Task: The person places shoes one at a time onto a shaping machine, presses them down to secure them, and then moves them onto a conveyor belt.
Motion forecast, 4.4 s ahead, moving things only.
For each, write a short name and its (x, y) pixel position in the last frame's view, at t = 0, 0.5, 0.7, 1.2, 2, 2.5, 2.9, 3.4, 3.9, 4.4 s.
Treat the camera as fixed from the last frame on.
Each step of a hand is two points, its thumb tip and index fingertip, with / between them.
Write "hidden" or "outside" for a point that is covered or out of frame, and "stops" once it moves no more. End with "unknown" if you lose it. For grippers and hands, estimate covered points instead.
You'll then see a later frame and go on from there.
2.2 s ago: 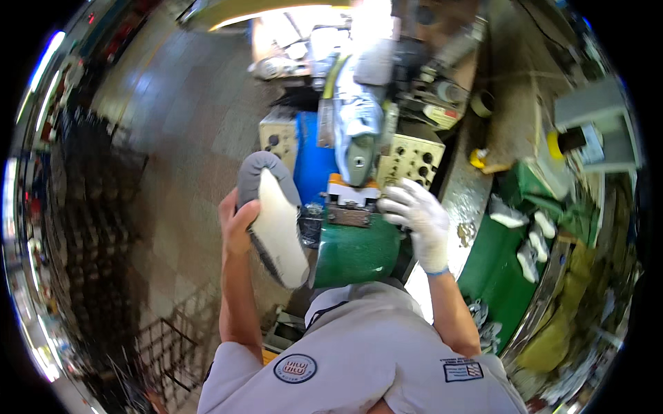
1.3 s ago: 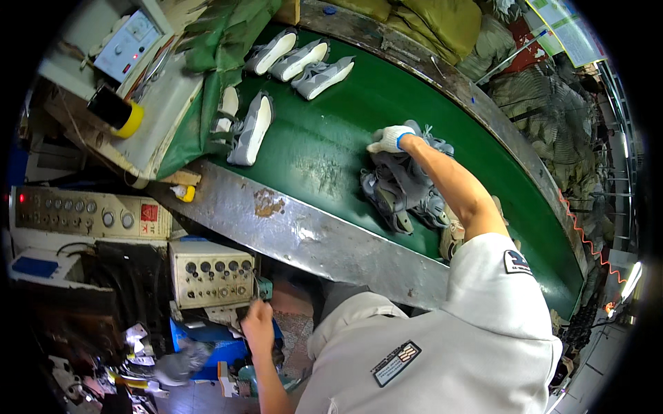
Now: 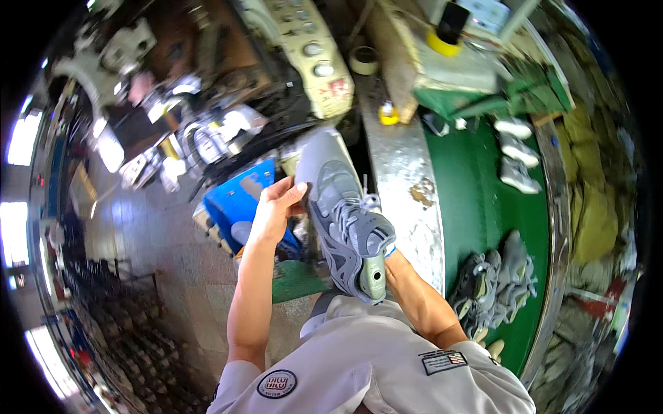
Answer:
grey sneaker on a last: (245, 234) (245, 234) (245, 234) (245, 234) (245, 234) (245, 234) (245, 234) (245, 234) (271, 240) (241, 285)
grey sneaker on a last: (342, 212) (224, 194) (218, 185) (218, 185) (216, 185) (215, 184) (222, 187) stops
left hand: (301, 184)/(305, 181) (200, 199)/(194, 188) (206, 193)/(200, 182) (215, 195)/(233, 190) (216, 193)/(233, 183) (211, 191)/(232, 188) (219, 192)/(241, 190) (235, 231)/(233, 229) (282, 255)/(271, 254) (203, 315)/(216, 293)
right hand: (362, 199)/(345, 196) (244, 174)/(243, 166) (235, 163)/(233, 158) (238, 175)/(231, 166) (238, 166)/(235, 164) (240, 169)/(236, 169) (241, 168)/(240, 178) (302, 161)/(291, 162) (343, 203)/(345, 195) (271, 250)/(260, 229)

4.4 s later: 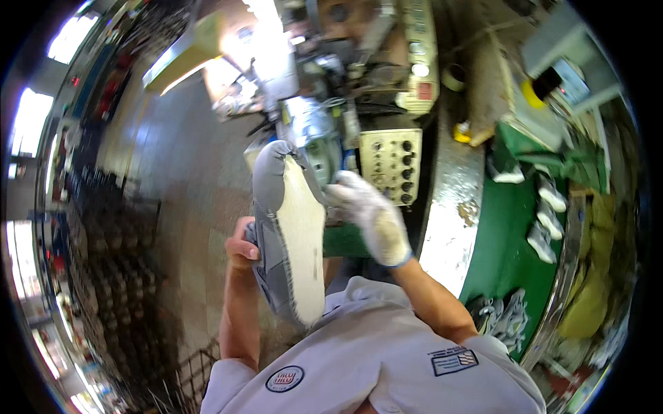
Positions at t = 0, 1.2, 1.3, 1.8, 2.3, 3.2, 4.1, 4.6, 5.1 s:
grey sneaker on a last: (288, 234) (487, 282) stops
grey sneaker on a last: (313, 135) (313, 135) (313, 135) (313, 135) (313, 135) (313, 135) (313, 135) (299, 197) (267, 221)
grey sneaker on a last: (541, 243) (539, 248) (541, 249) (496, 242) (386, 178) (312, 121) (313, 128) stops
left hand: (256, 249)/(276, 230) (377, 142)/(361, 129) (390, 144)/(374, 131) (441, 164)/(438, 156) (348, 143)/(348, 142) (293, 126)/(312, 126) (295, 174)/(294, 173) (324, 221)/(311, 215) (253, 238)/(258, 225)
right hand: (366, 203)/(351, 181) (535, 242)/(531, 260) (539, 242)/(535, 245) (490, 227)/(486, 222) (403, 179)/(398, 165) (333, 116)/(330, 114) (372, 141)/(372, 135) (417, 188)/(416, 182) (364, 202)/(341, 177)

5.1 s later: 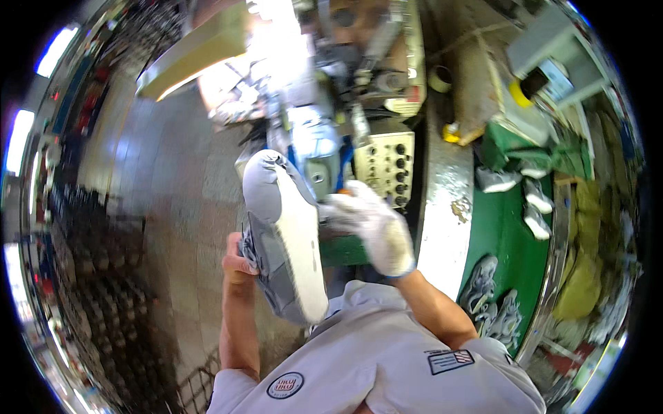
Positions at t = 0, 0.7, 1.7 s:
grey sneaker on a last: (283, 236) (491, 306) (506, 341)
grey sneaker on a last: (497, 180) (497, 180) (478, 247)
left hand: (260, 253)/(263, 239) (353, 147)/(338, 124) (475, 272)/(471, 280)
right hand: (386, 211)/(353, 185) (511, 284)/(506, 293) (519, 321)/(520, 301)

